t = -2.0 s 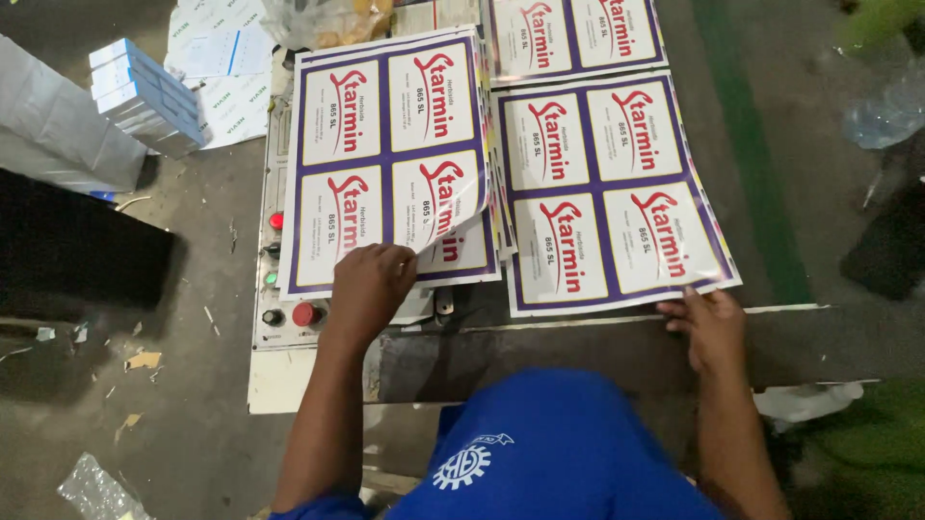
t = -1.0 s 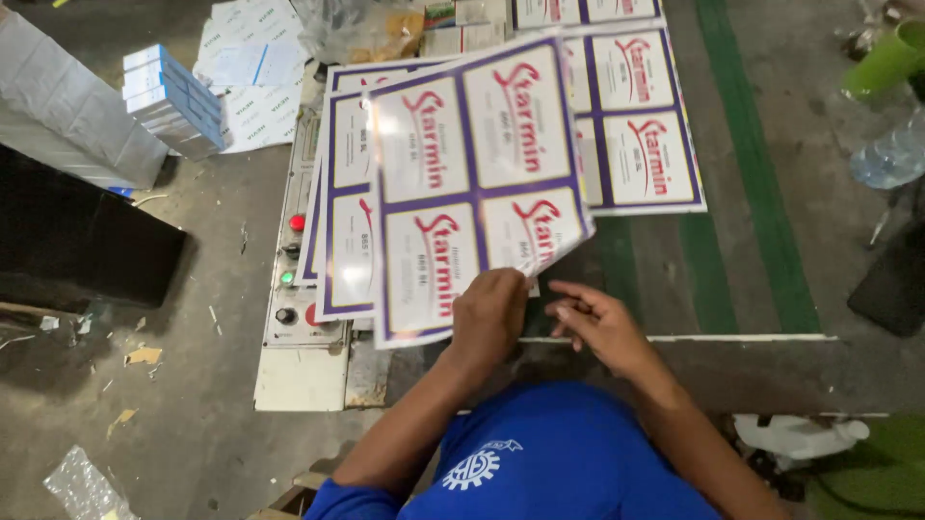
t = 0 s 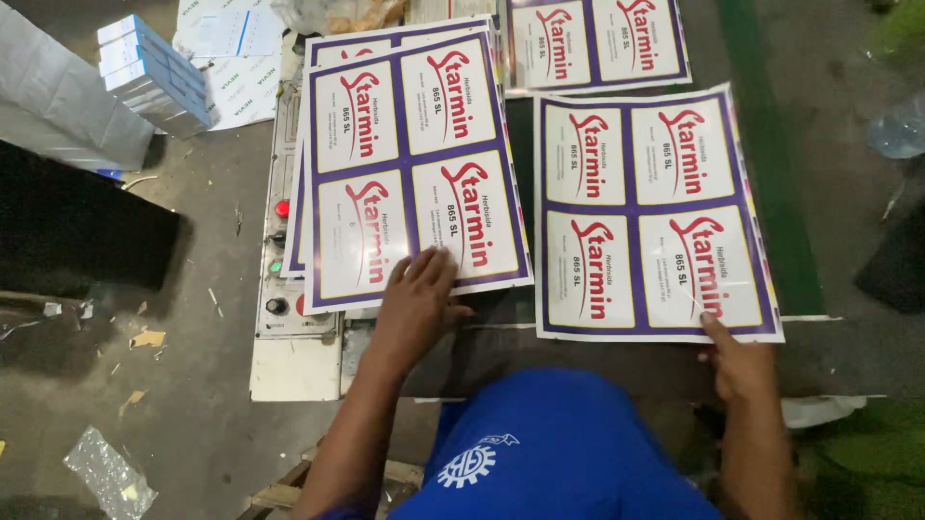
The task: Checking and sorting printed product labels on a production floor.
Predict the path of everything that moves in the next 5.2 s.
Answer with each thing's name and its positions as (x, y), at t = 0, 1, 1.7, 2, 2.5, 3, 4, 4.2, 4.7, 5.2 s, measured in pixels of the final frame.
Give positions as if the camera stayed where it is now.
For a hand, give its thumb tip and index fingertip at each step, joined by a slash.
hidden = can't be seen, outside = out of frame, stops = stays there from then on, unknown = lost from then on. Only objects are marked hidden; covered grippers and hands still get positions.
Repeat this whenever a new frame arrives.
purple Starmin label sheet: (650, 214) (584, 13) (584, 13) (584, 13) (584, 13) (584, 13) hidden hidden hidden hidden
purple Starmin label sheet: (412, 166) (355, 177) (592, 210) (654, 218) (626, 185) (606, 60) stops
purple Starmin label sheet: hidden hidden (386, 174) (398, 154) (397, 159) (439, 201) (647, 255) (639, 251) (612, 178) (612, 178)
purple Starmin label sheet: hidden hidden hidden hidden hidden (311, 175) (311, 175) (394, 154) (387, 148) (384, 171)
left hand: (469, 304)/(458, 267) (436, 267)/(436, 251) (477, 305)/(465, 274) (428, 280)/(430, 270) (418, 259)/(413, 251) (501, 316)/(503, 295) (435, 282)/(427, 266) (430, 275)/(427, 268) (379, 223)/(372, 226) (397, 227)/(390, 231)
right hand: (707, 317)/(727, 296) (612, 276)/(605, 261) (690, 302)/(689, 297) (723, 326)/(722, 318) (675, 274)/(669, 270) (607, 301)/(600, 283) (726, 354)/(722, 344) (713, 353)/(708, 345) (692, 300)/(688, 289) (652, 295)/(651, 276)

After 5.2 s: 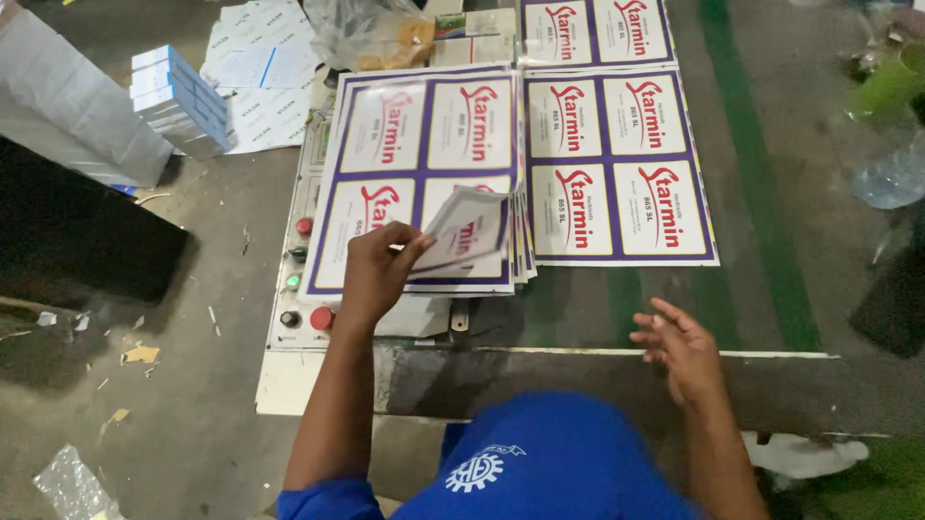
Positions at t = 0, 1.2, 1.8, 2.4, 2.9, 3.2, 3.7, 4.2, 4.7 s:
purple Starmin label sheet: (422, 181) (648, 259) (635, 203) (657, 106) stops
purple Starmin label sheet: hidden (423, 174) (420, 176) (512, 227) (506, 188) (511, 186) (634, 200) (636, 162) (632, 27)
purple Starmin label sheet: hidden hidden hidden (380, 171) (380, 171) (380, 171) (380, 171) (428, 162) (417, 164)
left hand: (423, 238)/(415, 242) (460, 299)/(454, 274) (435, 271)/(434, 265) (583, 350)/(576, 336) (509, 302)/(487, 267) (507, 305)/(486, 273) (458, 296)/(453, 276) (449, 268)/(443, 266) (410, 248)/(403, 244)
right hand: (658, 320)/(656, 303) (718, 372)/(724, 357) (684, 297)/(680, 293) (591, 339)/(582, 328) (582, 327)/(568, 330) (582, 299)/(571, 300) (703, 320)/(697, 315) (683, 279)/(679, 276) (667, 281)/(665, 270)

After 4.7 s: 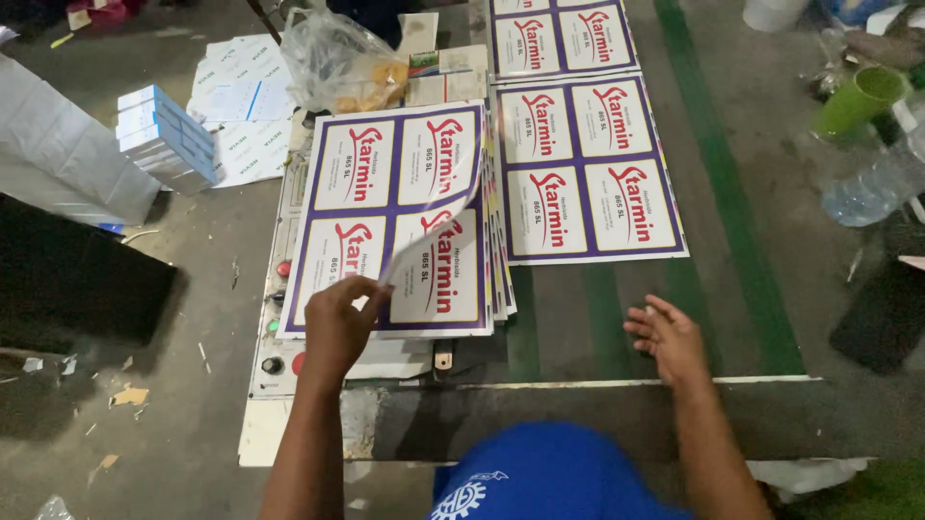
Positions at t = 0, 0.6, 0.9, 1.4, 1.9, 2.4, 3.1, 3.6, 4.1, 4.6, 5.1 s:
purple Starmin label sheet: (387, 214) (494, 251) (587, 255) (603, 249) (575, 139) (575, 139) (575, 139) (575, 139) (575, 139) hidden hidden
purple Starmin label sheet: hidden (346, 220) (346, 220) (395, 214) (407, 229) (489, 261) (626, 286) (604, 241) (581, 131) stops
purple Starmin label sheet: hidden hidden hidden hidden hidden (343, 226) (404, 221) (401, 230) (495, 277) (587, 283) (632, 301)
purple Starmin label sheet: hidden hidden hidden hidden hidden hidden hidden hidden (353, 229) (353, 229) (400, 218)
left hand: (386, 292)/(380, 289) (556, 354)/(554, 334) (467, 341)/(457, 307) (425, 314)/(421, 313) (453, 332)/(449, 327) (545, 365)/(540, 344) (443, 332)/(441, 323) (438, 319)/(433, 317) (579, 389)/(571, 374) (459, 339)/(452, 306) (429, 304)/(426, 302)
right hand: (649, 308)/(647, 296) (581, 327)/(574, 320) (669, 350)/(666, 345) (670, 338)/(667, 335) (644, 324)/(639, 315) (598, 349)/(589, 343) (720, 399)/(716, 391) (689, 349)/(683, 345) (589, 371)/(578, 354) (690, 371)/(684, 366) (728, 407)/(723, 397)

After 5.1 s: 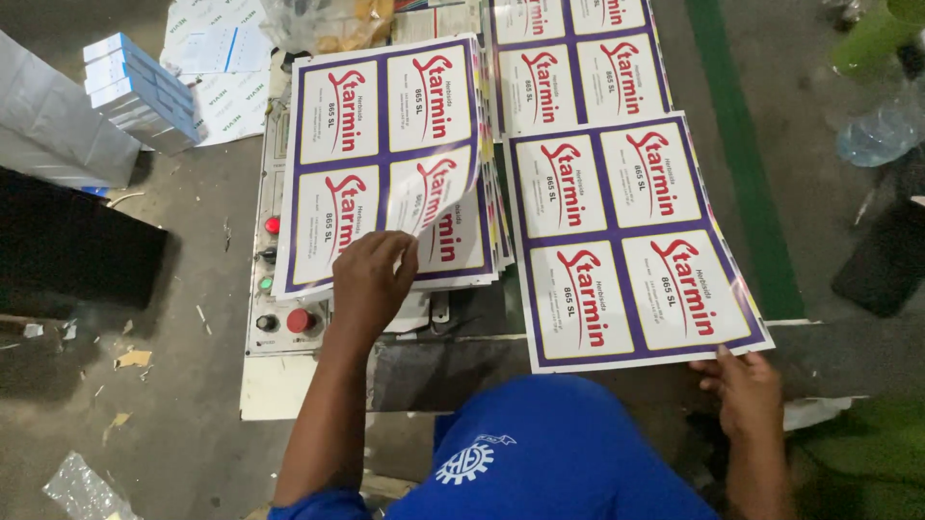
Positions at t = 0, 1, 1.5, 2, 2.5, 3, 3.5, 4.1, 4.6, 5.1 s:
purple Starmin label sheet: (630, 241) (542, 54) (542, 54) (542, 54) (542, 54) (542, 54) (542, 54) hidden hidden hidden
purple Starmin label sheet: (384, 162) (441, 227) (552, 223) (619, 253) (595, 233) (558, 53) stops
purple Starmin label sheet: hidden (249, 208) (249, 208) (329, 188) (357, 182) (366, 193) (433, 245) (623, 237) (605, 235) (556, 60)
purple Starmin label sheet: hidden hidden hidden hidden hidden hidden (339, 198) (398, 172) (393, 176) (408, 200)
left hand: (420, 253)/(416, 250) (544, 322)/(542, 313) (462, 287)/(460, 263) (425, 275)/(417, 275) (385, 232)/(378, 233) (476, 287)/(474, 274) (541, 325)/(537, 306) (437, 290)/(429, 271) (410, 252)/(404, 250) (455, 289)/(453, 282)
right hand: (721, 348)/(717, 340) (596, 318)/(588, 299) (661, 311)/(655, 308) (718, 353)/(712, 345) (685, 331)/(683, 323) (648, 317)/(645, 302) (604, 308)/(595, 306) (721, 343)/(715, 336) (692, 343)/(687, 333) (669, 324)/(664, 313)

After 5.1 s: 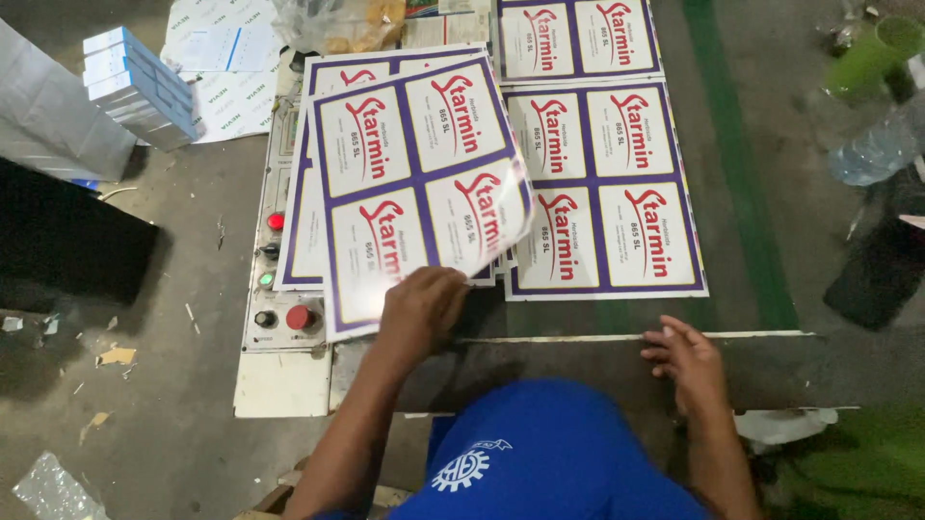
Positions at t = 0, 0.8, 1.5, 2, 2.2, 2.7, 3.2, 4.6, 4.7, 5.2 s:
purple Starmin label sheet: (422, 195) (572, 225) (635, 257) (616, 218) outside stops
purple Starmin label sheet: (306, 195) (306, 195) (377, 155) (415, 173) (420, 179) (482, 229) (608, 238) (569, 51) stops
purple Starmin label sheet: hidden hidden hidden hidden (273, 212) (273, 212) (273, 212) (437, 225) (471, 235) (568, 230)
left hand: (460, 286)/(458, 280) (462, 279)/(450, 251) (419, 240)/(415, 238) (453, 273)/(448, 273) (466, 290)/(465, 281) (564, 338)/(560, 323) (452, 293)/(444, 264) (528, 323)/(526, 316) (565, 340)/(558, 331) (468, 292)/(455, 261)
right hand: (667, 328)/(661, 318) (660, 320)/(655, 314) (703, 359)/(698, 352) (664, 302)/(657, 300) (660, 309)/(655, 296) (603, 316)/(596, 313) (701, 340)/(699, 328) (609, 331)/(599, 312) (587, 330)/(575, 321) (678, 326)/(675, 310)

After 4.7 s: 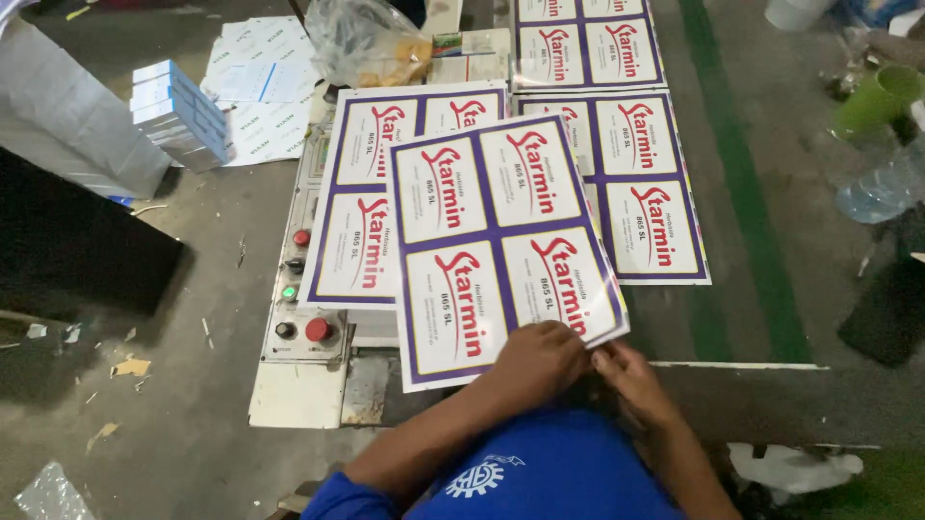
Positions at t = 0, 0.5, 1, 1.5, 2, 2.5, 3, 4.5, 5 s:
purple Starmin label sheet: (500, 248) (583, 256) (633, 292) (626, 256) (630, 196) (621, 130) (621, 130) (621, 130) hidden
purple Starmin label sheet: (361, 195) (361, 195) (377, 208) (433, 184) (435, 187) (428, 178) (494, 238) (604, 139) (604, 139)
purple Starmin label sheet: hidden hidden hidden hidden hidden hidden (362, 246) (453, 229) (540, 252)
left hand: (578, 363)/(571, 354) (484, 314)/(473, 283) (444, 278)/(435, 285) (458, 286)/(441, 292) (433, 272)/(421, 274) (380, 239)/(378, 239) (570, 354)/(573, 334) (501, 327)/(503, 311) (507, 320)/(503, 302)
right hand: (599, 357)/(587, 348) (689, 358)/(686, 343) (765, 381)/(758, 369) (699, 377)/(697, 369) (682, 299)/(675, 295) (649, 322)/(644, 309) (585, 338)/(571, 327) (620, 330)/(613, 316) (634, 340)/(627, 334)

